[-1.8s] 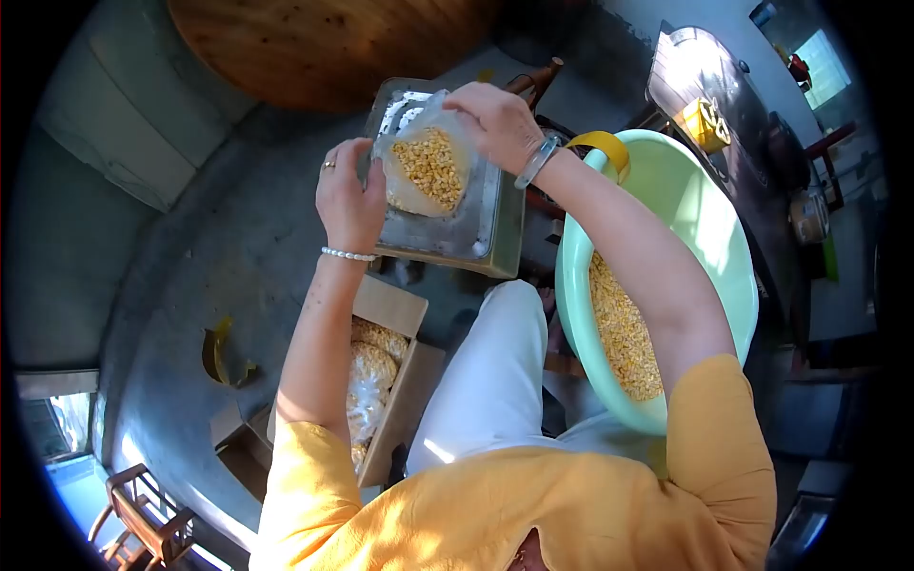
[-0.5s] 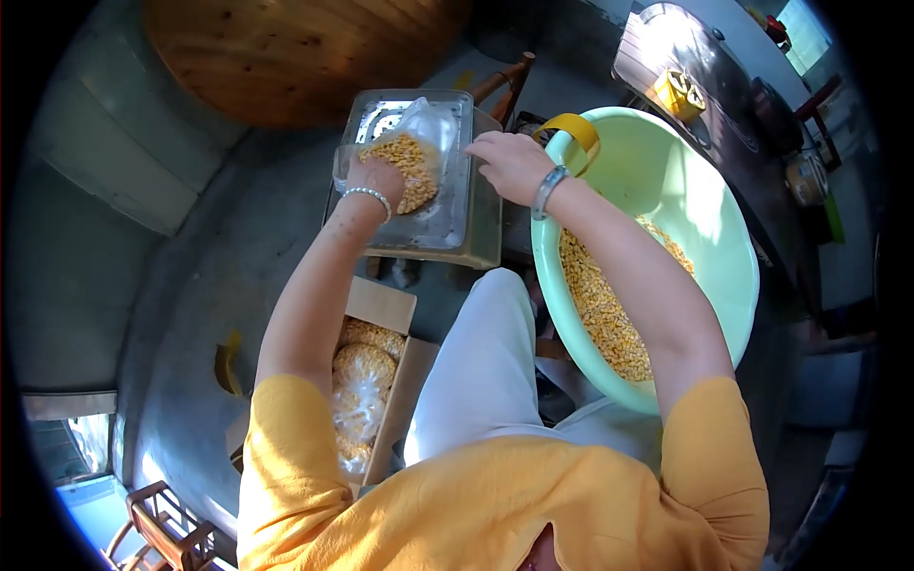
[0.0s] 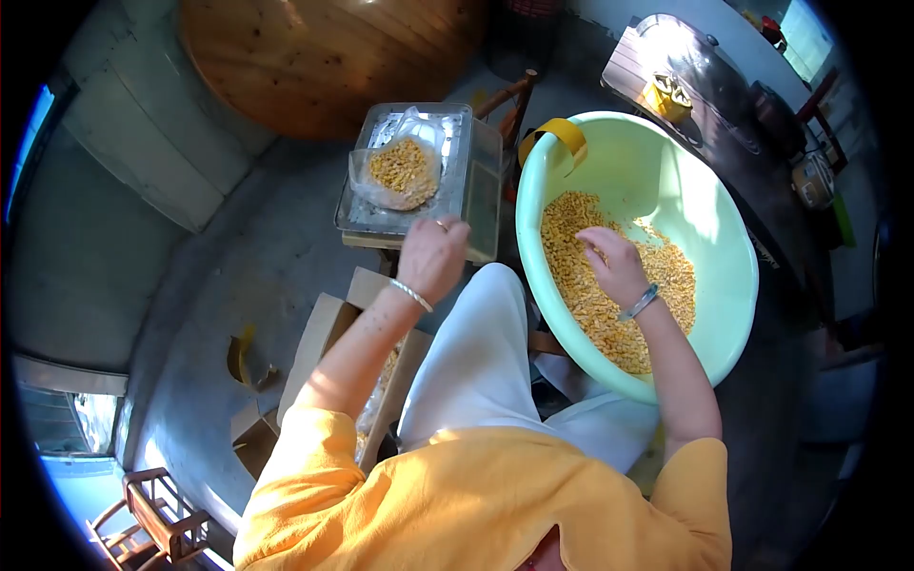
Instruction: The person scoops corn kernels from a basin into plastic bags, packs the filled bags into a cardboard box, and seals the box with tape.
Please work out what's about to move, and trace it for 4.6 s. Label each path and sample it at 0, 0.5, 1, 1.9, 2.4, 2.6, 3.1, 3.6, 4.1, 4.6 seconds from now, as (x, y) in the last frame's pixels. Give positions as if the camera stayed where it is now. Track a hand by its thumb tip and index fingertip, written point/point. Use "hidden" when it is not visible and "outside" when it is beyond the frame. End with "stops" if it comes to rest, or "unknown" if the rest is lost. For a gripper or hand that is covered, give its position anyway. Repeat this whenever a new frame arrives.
left hand: (458, 244)/(463, 234) (613, 310)/(624, 292) (570, 320)/(572, 312) (594, 289)/(592, 281) (597, 281)/(600, 268) (590, 276)/(587, 260) (581, 299)/(583, 288) (595, 298)/(600, 287) (611, 293)/(613, 287) (601, 299)/(602, 292)
right hand: (588, 250)/(582, 238) (592, 309)/(588, 304) (579, 323)/(578, 317) (592, 288)/(595, 279) (594, 284)/(602, 271) (591, 285)/(594, 269) (595, 287)/(593, 285) (609, 267)/(603, 271) (619, 269)/(615, 268) (607, 284)/(605, 285)

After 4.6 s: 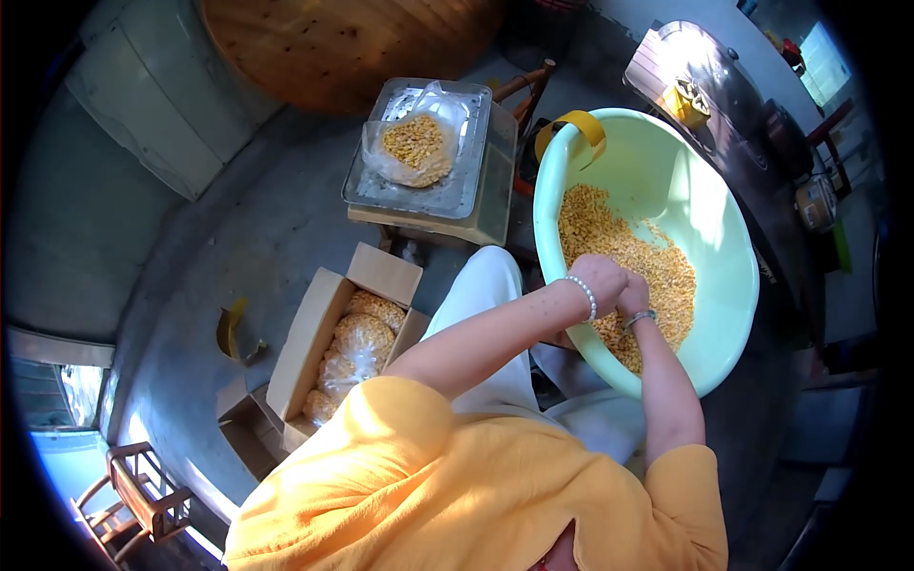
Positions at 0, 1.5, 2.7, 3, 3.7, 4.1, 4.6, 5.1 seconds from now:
left hand: (613, 295)/(613, 288) (440, 131)/(431, 120) (438, 125)/(426, 126) (549, 177)/(532, 179) (601, 284)/(592, 272) (598, 293)/(594, 280) (604, 283)/(608, 275) (487, 143)/(484, 136)
right hand: (614, 281)/(611, 281) (606, 283)/(603, 282) (605, 284)/(600, 286) (607, 284)/(600, 286) (605, 285)/(599, 282) (600, 287)/(599, 278) (596, 298)/(593, 294) (601, 291)/(595, 289)

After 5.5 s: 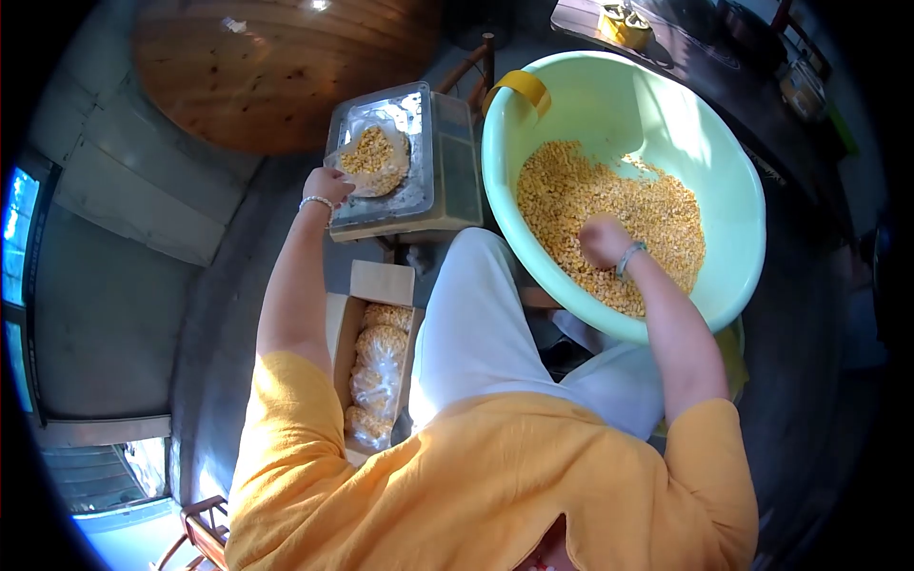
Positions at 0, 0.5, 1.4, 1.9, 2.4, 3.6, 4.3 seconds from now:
clear plastic bag of corn kernels: (371, 158) (379, 158) (363, 141) (361, 145) (360, 132) (613, 230) (608, 230)
left hand: (352, 187)/(344, 183) (351, 158)/(352, 152) (332, 82)/(332, 78) (327, 82)/(322, 83) (341, 55)/(342, 59) (594, 155)/(594, 149) (581, 160)/(585, 158)
right hand: (587, 235)/(583, 234) (586, 242)/(580, 242) (585, 241)/(578, 243) (585, 241)/(579, 244) (590, 228)/(583, 229) (601, 193)/(591, 197) (616, 180)/(609, 186)

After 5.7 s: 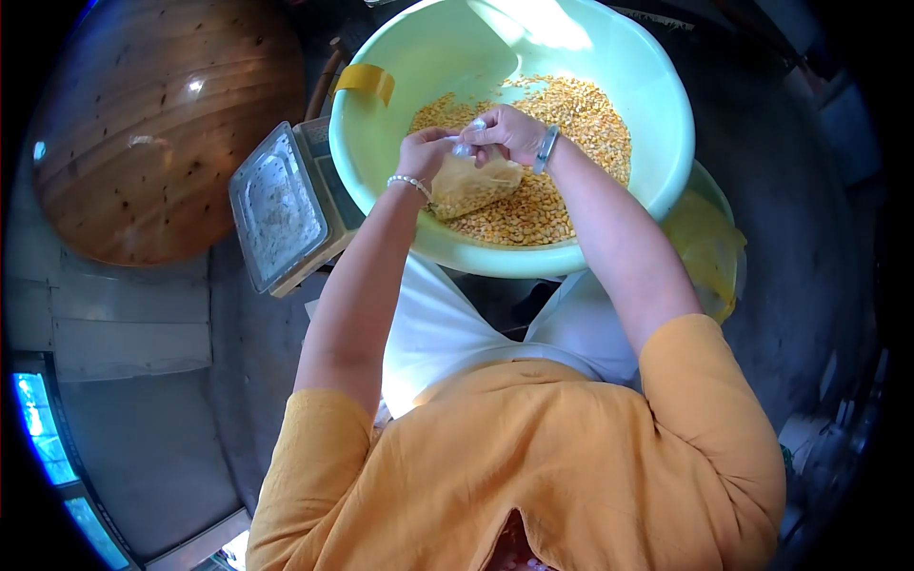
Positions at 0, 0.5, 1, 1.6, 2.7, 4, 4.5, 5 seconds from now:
clear plastic bag of corn kernels: (471, 183) (471, 187) (473, 178) (472, 185) (475, 184) (281, 370) (354, 435) (378, 438)
left hand: (453, 140)/(456, 137) (457, 143)/(470, 142) (436, 136)/(435, 136) (421, 151)/(422, 149) (478, 164)/(477, 166) (246, 334)/(248, 324) (327, 440)/(326, 431) (357, 451)/(354, 444)
right hand: (465, 136)/(460, 142) (462, 134)/(455, 132) (465, 121)/(464, 127) (484, 153)/(491, 159) (466, 110)/(466, 118) (503, 115)/(503, 120) (499, 129)/(502, 134) (503, 137)/(503, 141)

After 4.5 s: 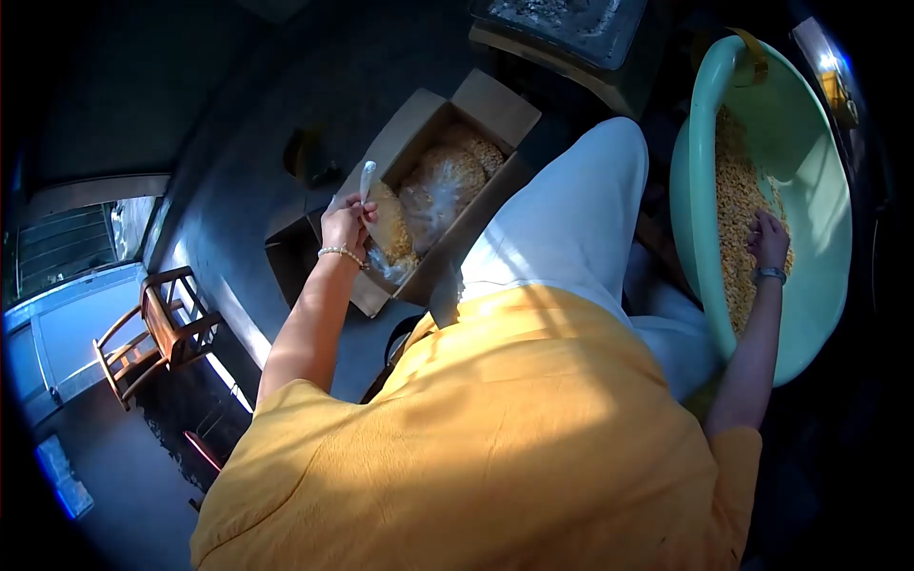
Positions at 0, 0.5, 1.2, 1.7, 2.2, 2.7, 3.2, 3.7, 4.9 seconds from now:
clear plastic bag of corn kernels: (387, 224) (390, 242) (402, 239) (398, 240) (399, 242) (399, 235) (394, 221) (401, 224) hidden
left hand: (358, 202)/(365, 193) (360, 235)/(362, 224) (378, 241)/(381, 232) (378, 251)/(374, 250) (380, 257)/(371, 225) (385, 249)/(387, 249) (420, 227)/(412, 218) (458, 226)/(455, 214) (727, 246)/(718, 215)
right hand: (762, 210)/(755, 211) (754, 214)/(748, 212) (750, 214)/(743, 214) (749, 214)/(742, 214) (746, 213)/(740, 214) (741, 216)/(735, 217) (735, 217)/(730, 223) (711, 225)/(712, 223) (741, 259)/(733, 244)

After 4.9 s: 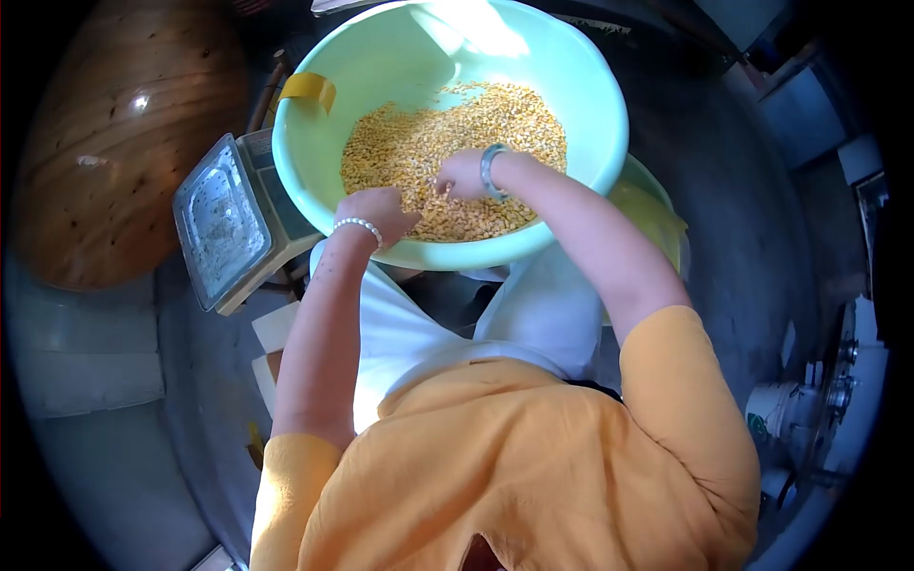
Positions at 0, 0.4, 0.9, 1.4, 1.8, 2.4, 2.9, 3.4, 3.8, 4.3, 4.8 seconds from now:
empty clear plastic bag: hidden hidden hidden hidden hidden (636, 288) (659, 250) (593, 167) (444, 159) (400, 129) (409, 121)
left hand: (417, 217)/(396, 211) (421, 212)/(401, 201) (419, 211)/(399, 199) (418, 211)/(398, 200) (415, 211)/(396, 198) (418, 208)/(396, 198) (417, 208)/(396, 198) (443, 198)/(415, 140) (429, 126)/(433, 115) (366, 102)/(372, 103) (354, 102)/(350, 110)
right hand: (454, 190)/(443, 190) (663, 185)/(654, 185) (632, 291)/(628, 289) (587, 300)/(590, 295) (603, 291)/(600, 289) (675, 280)/(668, 277) (705, 219)/(708, 225) (596, 88)/(605, 93) (425, 46)/(410, 42) (410, 82)/(403, 97) (421, 94)/(424, 93)

